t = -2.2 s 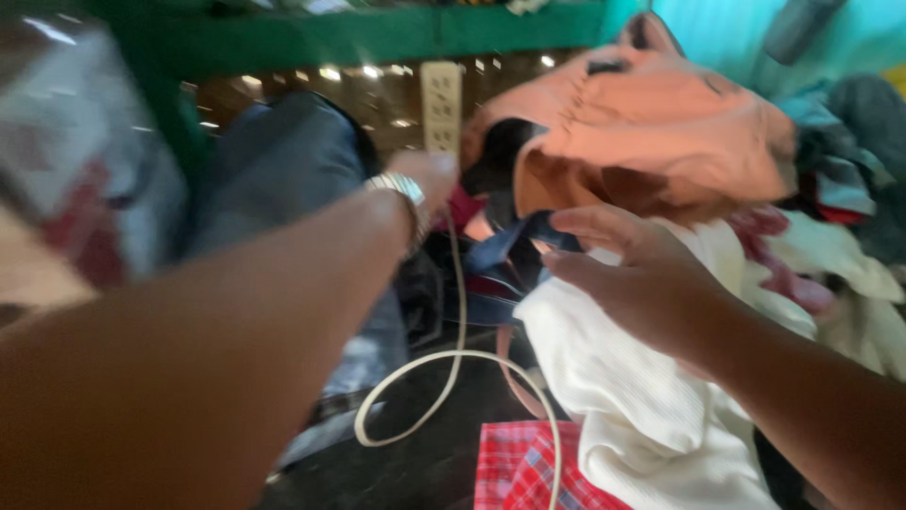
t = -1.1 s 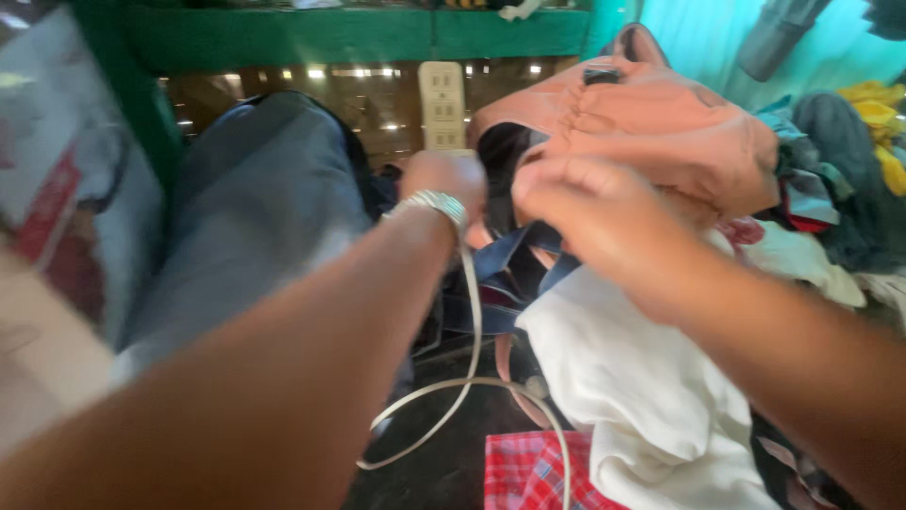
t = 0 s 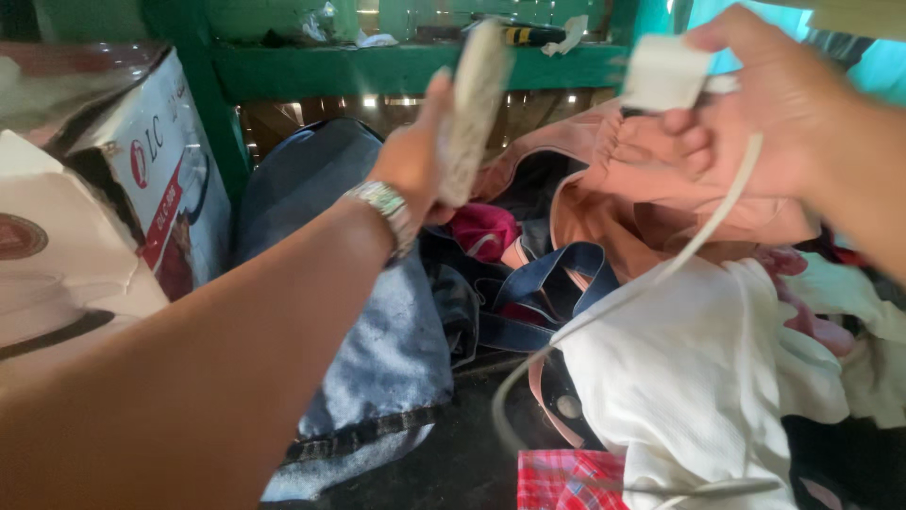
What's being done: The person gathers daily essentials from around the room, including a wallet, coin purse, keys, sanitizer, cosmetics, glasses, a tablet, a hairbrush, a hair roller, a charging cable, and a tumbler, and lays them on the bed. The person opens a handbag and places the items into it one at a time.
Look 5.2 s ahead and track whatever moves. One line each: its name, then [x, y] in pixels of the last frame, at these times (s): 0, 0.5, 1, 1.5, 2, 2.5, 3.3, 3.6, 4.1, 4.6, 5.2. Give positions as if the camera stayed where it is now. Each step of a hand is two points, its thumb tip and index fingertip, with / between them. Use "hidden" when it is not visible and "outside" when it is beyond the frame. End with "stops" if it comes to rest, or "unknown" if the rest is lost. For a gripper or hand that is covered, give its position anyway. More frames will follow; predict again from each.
white charger with cable: [665, 74] [545, 174] [539, 211] [720, 437] hidden hidden hidden hidden hidden hidden hidden
left hand: [434, 68]/[462, 136] [441, 148]/[455, 188] [535, 158]/[577, 184] [739, 339]/[728, 408] unknown
right hand: [691, 35]/[657, 81] [570, 165]/[551, 184] [660, 310]/[628, 299] [804, 460]/[780, 445] unknown

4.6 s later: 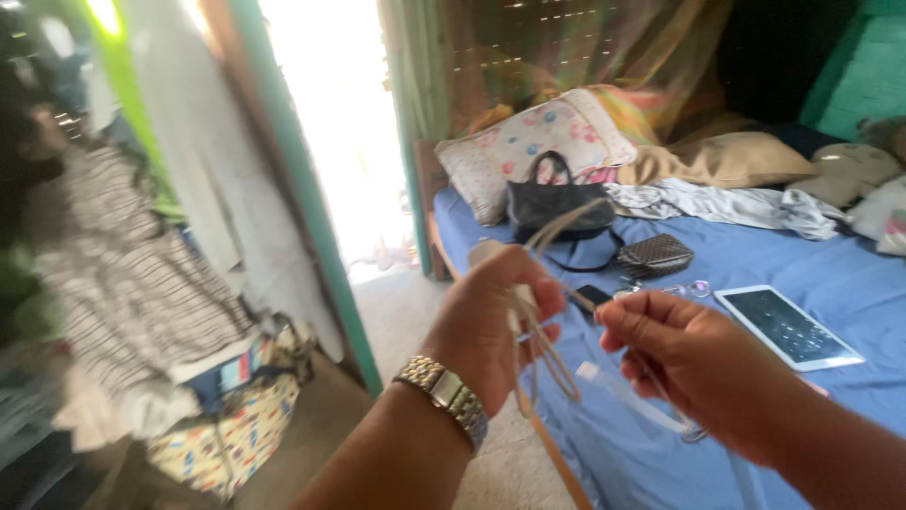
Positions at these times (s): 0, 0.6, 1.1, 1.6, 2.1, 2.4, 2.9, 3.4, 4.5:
white charger with cable: [495, 269] [552, 225] [620, 202] [658, 238] [653, 312] [657, 308] [662, 379] [662, 379] hidden
left hand: [540, 265]/[534, 269] [587, 225]/[574, 236] [634, 177]/[630, 192] [666, 187]/[665, 204] [675, 301]/[654, 302] [682, 307]/[657, 300] [654, 336]/[633, 318] [660, 307]/[651, 290] unknown
right hand: [615, 306]/[607, 330] [632, 324]/[627, 321] [668, 207]/[671, 213] [683, 217]/[663, 231] [720, 318]/[711, 330] [743, 337]/[734, 349] [756, 342]/[747, 354] [737, 326]/[742, 348] unknown

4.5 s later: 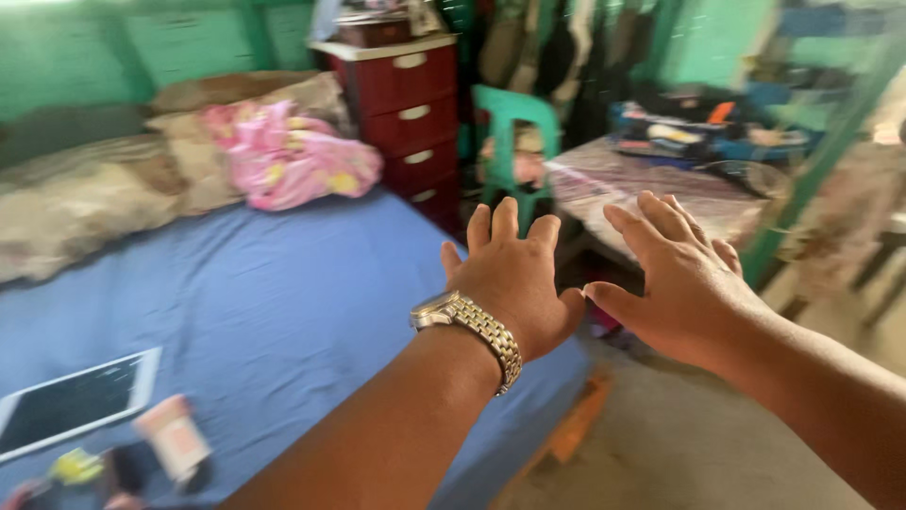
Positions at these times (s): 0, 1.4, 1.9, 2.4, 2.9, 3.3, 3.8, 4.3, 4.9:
left hand: [577, 305]/[549, 217] outside outside outside outside outside outside outside outside
right hand: [594, 295]/[614, 199] outside outside outside outside outside outside outside outside

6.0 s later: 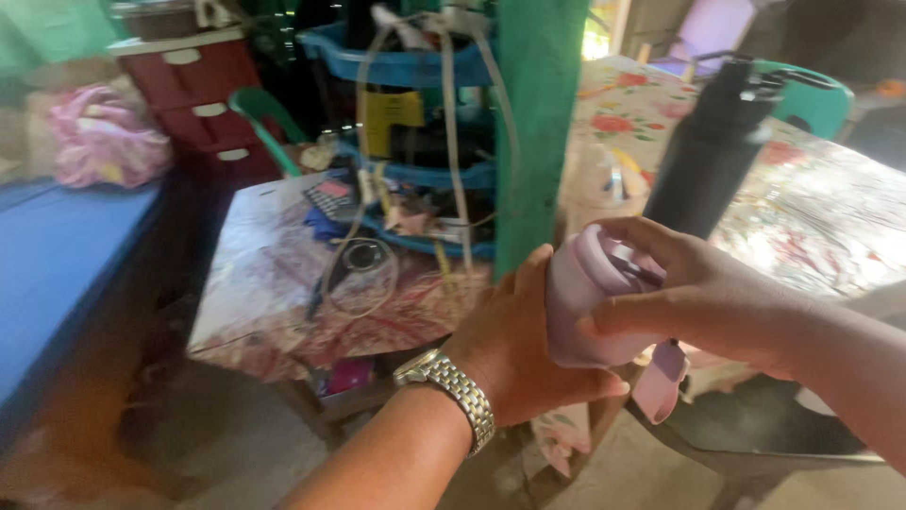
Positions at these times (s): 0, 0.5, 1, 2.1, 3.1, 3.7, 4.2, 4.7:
lilac tumbler with strap: [602, 300] outside outside outside outside outside outside outside
left hand: [615, 395]/[545, 236] outside/[35, 393] unknown
right hand: [599, 320]/[599, 243] [26, 406]/[134, 327] outside outside outside outside outside outside

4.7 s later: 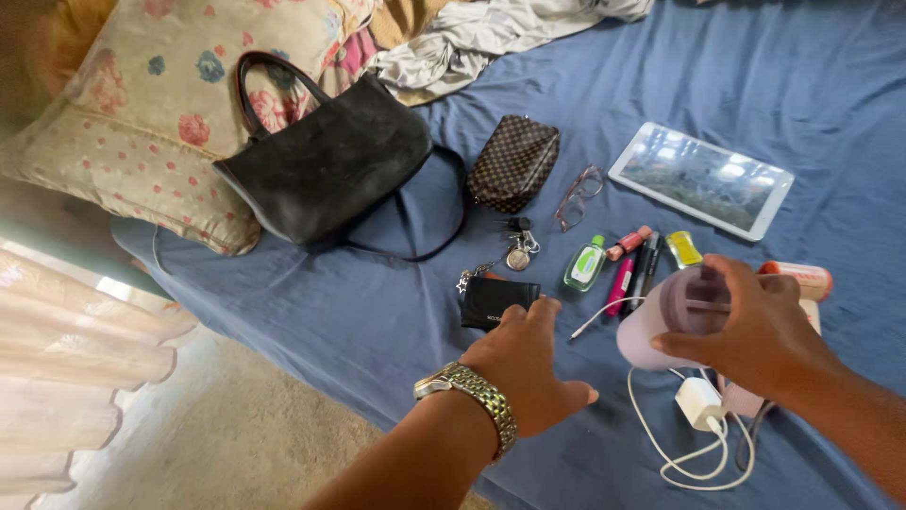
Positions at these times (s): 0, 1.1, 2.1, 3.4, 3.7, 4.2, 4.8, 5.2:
lilac tumbler with strap: [679, 320] [567, 262] [299, 120] stops
black handbag with red lining: [328, 164] [328, 164] [328, 164] [313, 167] [319, 181] [319, 204] [314, 208] [297, 198]
left hand: [585, 399]/[543, 306] [536, 327]/[508, 289] [311, 179]/[297, 167] [283, 168]/[282, 167] [308, 223]/[316, 220] [287, 201]/[281, 181] [315, 203]/[305, 201] [249, 186]/[276, 186]
right hand: [659, 346]/[715, 265] [593, 367]/[587, 278] [427, 242]/[473, 193] [364, 240]/[402, 233] [305, 168]/[341, 164] [395, 169]/[391, 190] [358, 193]/[412, 188] [356, 130]/[378, 161]

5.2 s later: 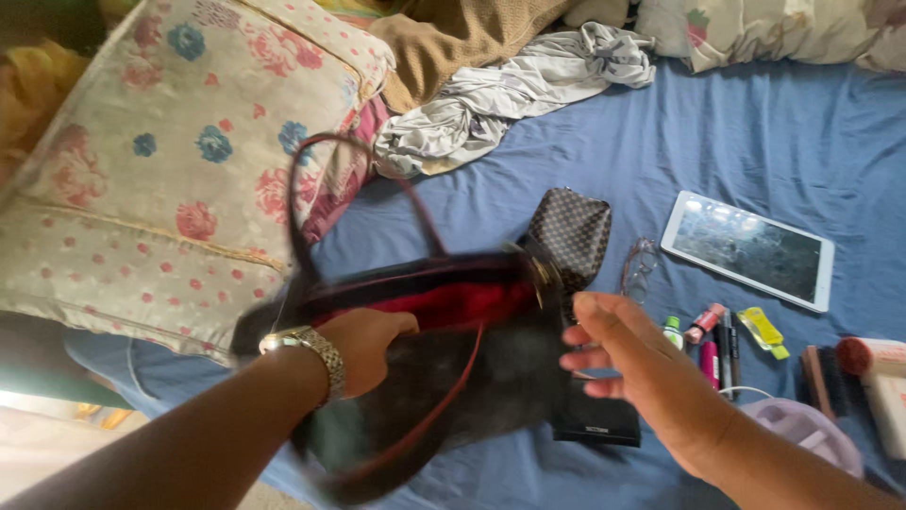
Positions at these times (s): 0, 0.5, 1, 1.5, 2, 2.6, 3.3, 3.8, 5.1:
black handbag with red lining: [425, 347] [422, 385] [437, 395] [414, 396] [423, 390] [430, 404] [416, 403] [430, 420] [423, 439]
black wallet with brown coin purse: [595, 411] [595, 411] [595, 411] [595, 430] [596, 439] [603, 485] outside [418, 416] hidden
left hand: [383, 353]/[412, 344] [432, 420]/[464, 399] [420, 464]/[431, 461] [417, 432]/[432, 439] [413, 420]/[435, 427] [425, 431]/[452, 432] [411, 440]/[430, 437] [406, 429]/[429, 423] [387, 446]/[421, 455]
right hand: [591, 308]/[576, 320] [511, 415]/[488, 373] [547, 401]/[513, 359] [570, 416]/[551, 400] [617, 461]/[622, 405] [604, 493]/[619, 393] outside [524, 398]/[507, 354] [444, 461]/[439, 412]

